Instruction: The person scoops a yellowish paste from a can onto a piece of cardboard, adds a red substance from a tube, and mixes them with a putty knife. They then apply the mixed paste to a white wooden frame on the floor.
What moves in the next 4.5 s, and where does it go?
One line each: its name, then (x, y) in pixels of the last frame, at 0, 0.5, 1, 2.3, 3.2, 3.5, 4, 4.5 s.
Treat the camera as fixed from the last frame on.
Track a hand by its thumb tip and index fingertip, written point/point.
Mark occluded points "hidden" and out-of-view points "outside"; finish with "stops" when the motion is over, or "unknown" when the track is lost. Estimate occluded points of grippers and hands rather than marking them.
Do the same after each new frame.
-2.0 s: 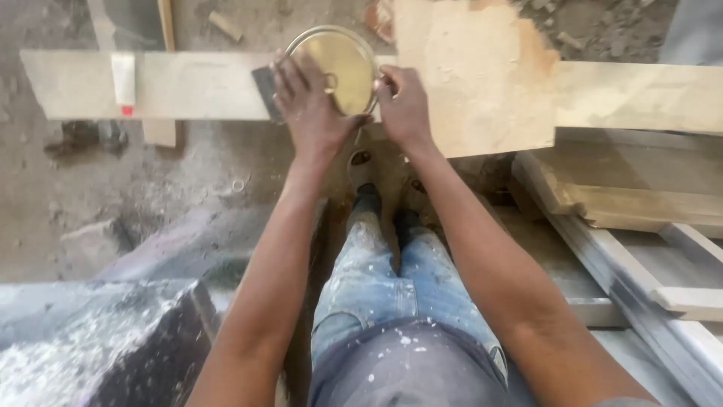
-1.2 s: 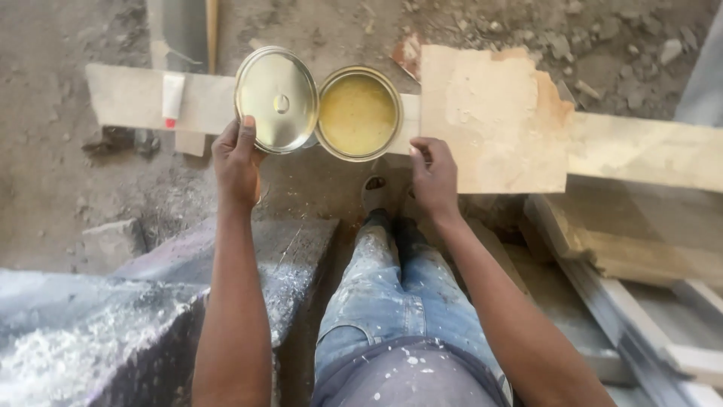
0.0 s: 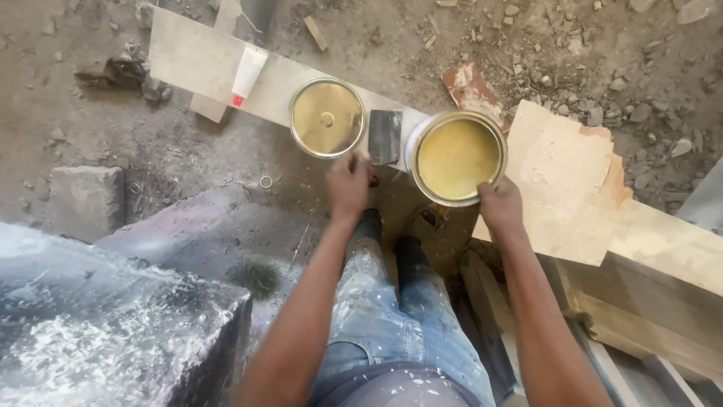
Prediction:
metal can of yellow paste: (456, 156) (500, 266) (472, 163) (459, 163) stops
left hand: (361, 154)/(366, 161) (386, 172)/(381, 177) (347, 330)/(356, 335) (334, 382)/(330, 366) (383, 328)/(388, 318) (390, 339)/(386, 345) (401, 319)/(400, 309) (348, 334)/(351, 331)
right hand: (480, 185)/(482, 185) (518, 294)/(515, 287) (484, 192)/(492, 187) (502, 371)/(488, 366) (431, 294)/(431, 284) (456, 252)/(456, 241) (483, 216)/(477, 210) (470, 253)/(463, 246)

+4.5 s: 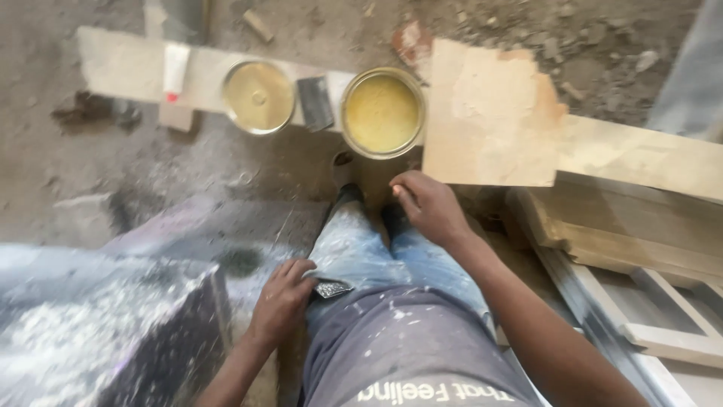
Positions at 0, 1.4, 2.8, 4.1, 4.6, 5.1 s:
metal can of yellow paste: (383, 112) (383, 112) (361, 126) (416, 106) stops
white tube with red cap: (175, 71) (182, 77) (486, 189) hidden hidden (588, 164)
torn cardboard sheet: (493, 114) (493, 114) (483, 118) hidden hidden (563, 47)
black paint-speckled scraper: (331, 288) (269, 107) (274, 103) stops
left hand: (309, 288)/(311, 286) (198, 99)/(179, 82) (347, 153)/(343, 160) (356, 310)/(366, 269) (368, 275)/(372, 263) (271, 327)/(237, 327)
right hand: (395, 190)/(391, 186) (269, 120)/(284, 108) (467, 183)/(479, 175) unknown

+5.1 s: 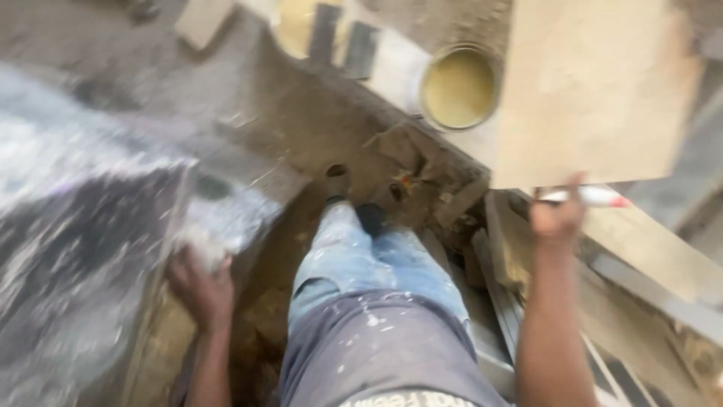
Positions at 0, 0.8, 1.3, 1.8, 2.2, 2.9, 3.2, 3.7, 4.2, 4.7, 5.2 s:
white tube with red cap: (587, 198) (505, 227) (454, 182) (426, 155) (422, 156) (430, 156) (405, 116) (395, 109) (385, 128) stops
torn cardboard sheet: (596, 90) (523, 153) stops
white plastic spreader card: hidden (411, 206) (464, 169) (482, 155) (463, 161) (455, 145) (463, 149) (463, 69) (463, 62) (434, 98) (458, 112)
left hand: (224, 258)/(187, 241) (406, 195)/(413, 180) (469, 161)/(467, 163) (439, 136)/(450, 141) (453, 148)/(451, 144) (455, 161)/(455, 150) (429, 112)/(429, 110) (422, 84)/(409, 78) (422, 88)/(408, 81) (415, 88)/(406, 88) (418, 89)/(407, 89)
right hand: (580, 170)/(576, 162) (489, 219)/(485, 223) (465, 189)/(471, 171) (497, 157)/(485, 153) (485, 157)/(478, 150) (443, 175)/(447, 156) (472, 150)/(467, 137) (472, 84)/(470, 81) (481, 81)/(464, 75) (441, 107)/(437, 106) (465, 108)/(451, 107)

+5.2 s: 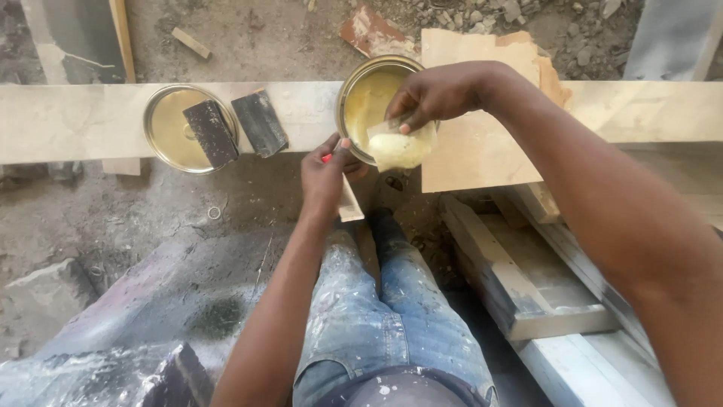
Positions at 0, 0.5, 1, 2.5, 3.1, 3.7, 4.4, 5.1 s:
white tube with red cap: (345, 194) (397, 232) (404, 209) (388, 217) (379, 223) (379, 220) (411, 214) (383, 225)
white plastic spreader card: (401, 145) (501, 147) (455, 151) (370, 140) (380, 106) (385, 134) (443, 176) (455, 155)
left hand: (346, 141)/(337, 136) (415, 190)/(411, 189) (422, 172)/(416, 171) (380, 170)/(391, 168) (385, 172)/(343, 147) (383, 169)/(341, 144) (416, 172)/(412, 175) (380, 181)/(382, 176)
right hand: (405, 138)/(390, 141) (499, 165)/(503, 136) (454, 169)/(449, 151) (400, 136)/(375, 135) (407, 107)/(382, 96) (405, 135)/(390, 125) (449, 192)/(444, 184) (470, 174)/(465, 162)

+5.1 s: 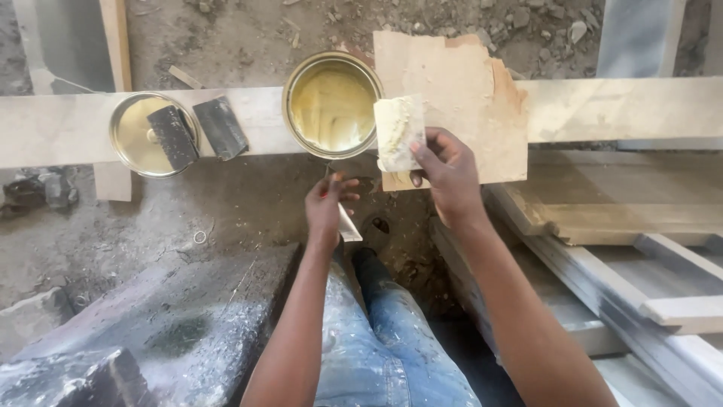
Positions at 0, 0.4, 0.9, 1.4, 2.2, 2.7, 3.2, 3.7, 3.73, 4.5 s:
metal can of yellow paste: (333, 105) (336, 103) (336, 102) (329, 101) (314, 102) stops
round gold can lid: (151, 135) (151, 135) (151, 135) (151, 135) (151, 135) (81, 107) outside outside outside (55, 96)
white tube with red cap: (346, 222) (313, 205) (314, 195) (306, 200) (304, 204) (159, 230) (143, 170) (156, 184) (141, 182) (188, 207)
black paint-speckled scraper: (173, 138) (173, 138) (173, 138) (173, 138) (173, 138) (165, 125) (180, 93) (147, 126) (130, 124) (85, 136)
white plastic spreader card: (399, 132) (343, 130) (361, 162) (383, 94) (387, 158) (379, 83) (384, 78) (392, 85) (394, 85) (385, 73)
left hand: (339, 174)/(344, 173) (299, 131)/(297, 133) (297, 129)/(294, 129) (298, 128)/(294, 128) (298, 132)/(296, 131) (178, 148)/(142, 171) (208, 133)/(177, 101) (157, 156)/(157, 153) (144, 157)/(147, 159) (155, 156)/(156, 164)
right hand: (414, 150)/(410, 140) (366, 141)/(349, 128) (390, 176)/(369, 162) (400, 114)/(393, 111) (403, 178)/(397, 178) (389, 108)/(389, 115) (402, 114)/(400, 112) (401, 111)/(399, 105) (401, 111)/(398, 104) (401, 100)/(399, 98)

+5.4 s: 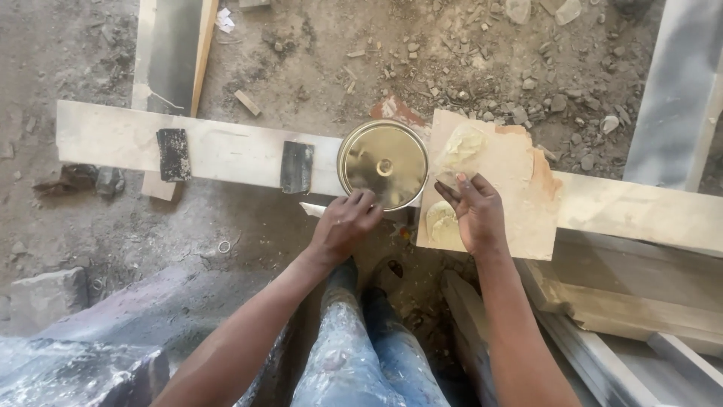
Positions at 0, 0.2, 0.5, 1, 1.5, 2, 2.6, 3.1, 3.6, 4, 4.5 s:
metal can of yellow paste: (383, 170) (383, 170) (374, 169) (294, 163) (290, 156) stops
round gold can lid: (383, 165) (382, 163) (375, 164) (292, 158) (278, 152) stops
white tube with red cap: (315, 210) (300, 217) (279, 208) (246, 194) (260, 219) (378, 254) (440, 304) (451, 305) (467, 309) (552, 267) (546, 238)
white plastic spreader card: (461, 150) (457, 138) (438, 142) (349, 131) (381, 179) (388, 178) stops
left hand: (379, 210)/(372, 214) (372, 184)/(352, 169) (338, 155)/(335, 150) (263, 160)/(259, 157) (242, 159)/(261, 167) (383, 216)/(393, 214) (450, 288)/(450, 285) (463, 290)/(462, 271) (454, 258)/(451, 257) (419, 265)/(419, 272) (412, 270)/(410, 275)
right hand: (464, 177)/(457, 172) (457, 164)/(451, 154) (439, 163)/(434, 151) (354, 151)/(349, 142) (390, 191)/(390, 189) (375, 245)/(371, 235) (425, 312)/(424, 310) (456, 296)/(437, 308) (453, 302)/(458, 294) (546, 261)/(541, 265) (543, 238)/(551, 248)

